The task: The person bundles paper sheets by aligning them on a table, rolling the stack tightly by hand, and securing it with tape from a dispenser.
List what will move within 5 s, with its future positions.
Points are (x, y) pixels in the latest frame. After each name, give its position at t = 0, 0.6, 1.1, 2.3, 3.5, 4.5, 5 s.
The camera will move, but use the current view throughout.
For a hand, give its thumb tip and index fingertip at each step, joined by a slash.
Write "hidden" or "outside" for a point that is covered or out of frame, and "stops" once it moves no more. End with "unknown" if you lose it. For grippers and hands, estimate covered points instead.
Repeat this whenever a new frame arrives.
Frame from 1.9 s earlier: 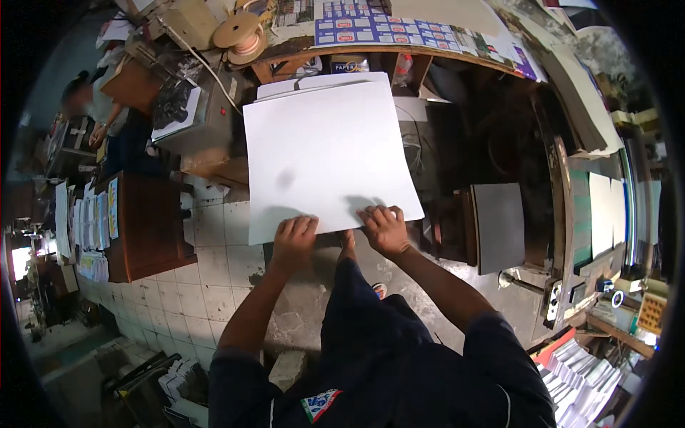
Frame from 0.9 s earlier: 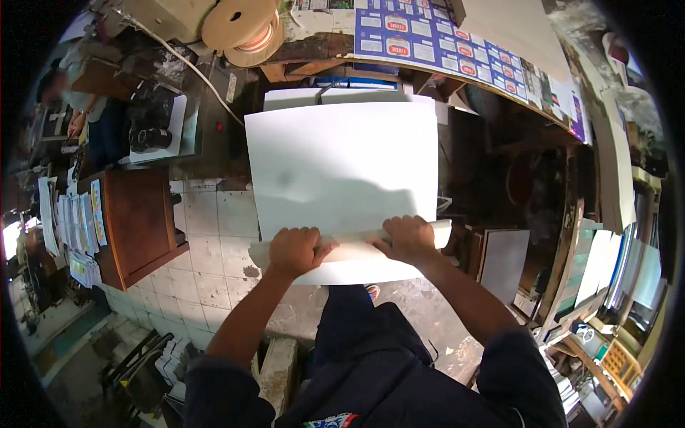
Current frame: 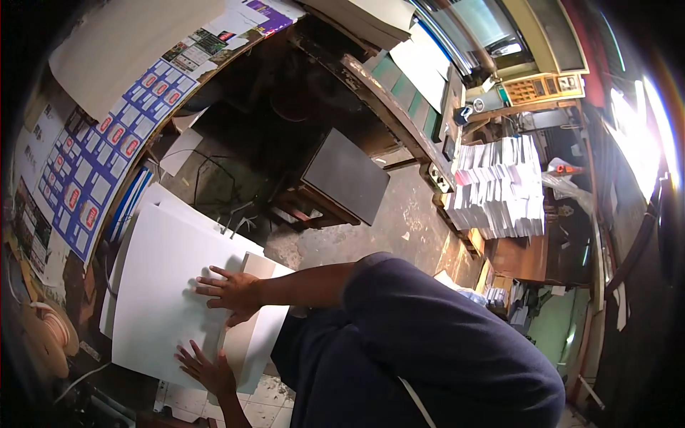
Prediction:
stack of white and beige paper sheets: (240, 317) (240, 339) (184, 386) (176, 329) (207, 312) (220, 337) (205, 341)
left hand: (220, 350)/(189, 343) (232, 355)/(227, 367) (132, 387)/(142, 404) (154, 357)/(137, 352) (265, 384)/(257, 391) (274, 356)/(266, 359) (262, 361)/(249, 368)
right hand: (228, 328)/(208, 305) (242, 331)/(243, 309) (123, 361)/(137, 311) (180, 278)/(157, 259) (306, 277)/(294, 260) (297, 284)/(297, 262) (269, 340)/(260, 331)

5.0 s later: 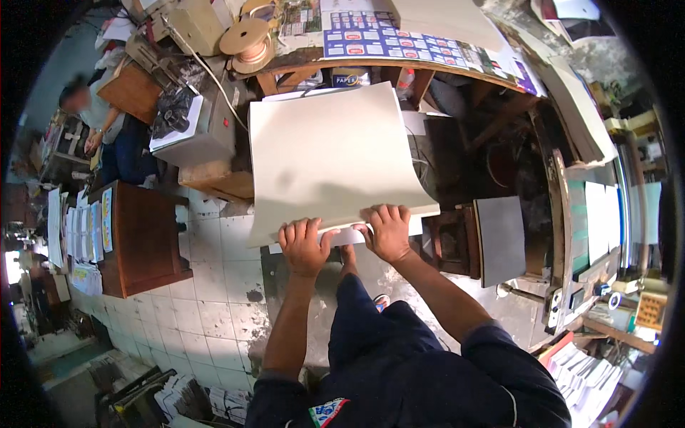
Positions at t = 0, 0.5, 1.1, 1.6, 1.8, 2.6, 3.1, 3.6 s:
stack of white and beige paper sheets: (334, 160) (334, 157) (355, 179) (350, 160) (399, 154) outside (448, 0) (454, 1)
left hand: (334, 229)/(319, 220) (340, 232)/(324, 231) (288, 273)/(287, 277) (278, 245)/(274, 253) (309, 246)/(314, 256) outside (400, 25)/(377, 13) (404, 35)/(390, 10)
right hand: (359, 228)/(366, 212) (358, 232)/(368, 223) (431, 221)/(429, 222) (453, 166)/(445, 185) (506, 157)/(488, 164) (573, 37)/(561, 42) (495, 44)/(504, 49) (491, 52)/(495, 52)

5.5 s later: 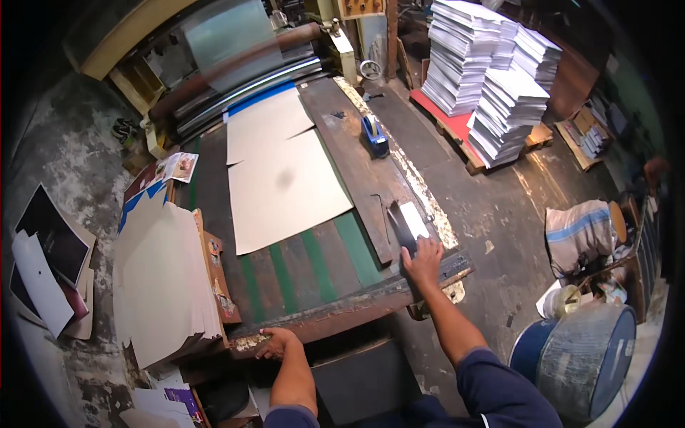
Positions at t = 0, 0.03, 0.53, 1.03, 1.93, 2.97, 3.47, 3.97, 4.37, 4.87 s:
left hand: (261, 332)/(257, 361) (261, 332)/(257, 361) (258, 332)/(255, 362) (260, 334)/(257, 364) (291, 366)/(277, 369) outside outside outside outside outside
right hand: (404, 252)/(414, 242) (406, 251)/(415, 242) (402, 256)/(409, 247) (405, 259)/(411, 249) (365, 326)/(363, 309) outside outside outside outside outside

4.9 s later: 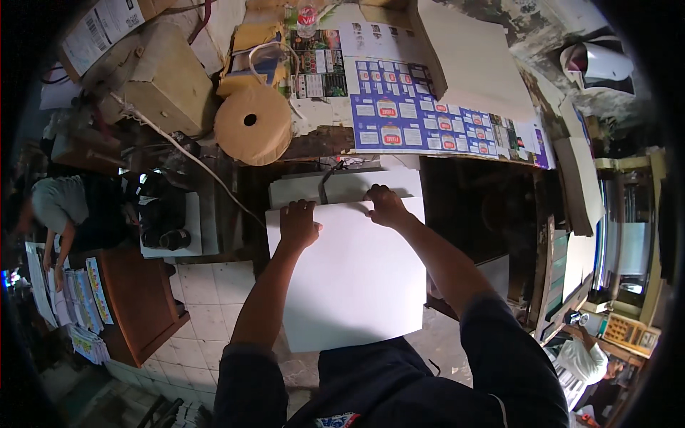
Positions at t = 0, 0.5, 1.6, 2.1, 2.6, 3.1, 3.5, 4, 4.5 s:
stack of white and beige paper sheets: (353, 274) (359, 277) (382, 328) (362, 300) (367, 314) (369, 311) (366, 299) (370, 321) (421, 376)
left hand: (319, 224)/(313, 203) (320, 234)/(314, 216) (341, 345)/(341, 335) (343, 279)/(320, 282) (345, 299)/(326, 305) (341, 312)/(328, 313) (343, 293)/(330, 261) (325, 328)/(309, 308) (252, 368)/(230, 360)
right hand: (368, 213)/(367, 199) (439, 216)/(432, 214) (380, 347)/(387, 329) (369, 275)/(385, 269) (365, 296)/(382, 294) (364, 305)/(378, 302) (363, 287)/(371, 256) (393, 314)/(405, 298) (495, 313)/(496, 302)

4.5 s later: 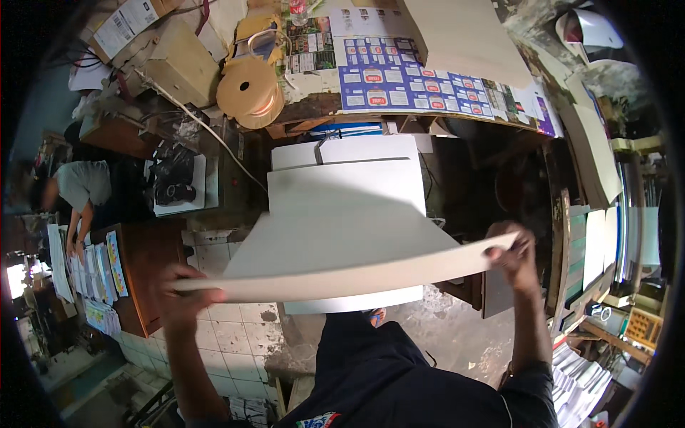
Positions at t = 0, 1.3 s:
stack of white and beige paper sheets: (348, 262) (334, 222)
left hand: (219, 289)/(203, 281) (295, 226)/(286, 188)
right hand: (487, 255)/(489, 246) (383, 221)/(382, 183)

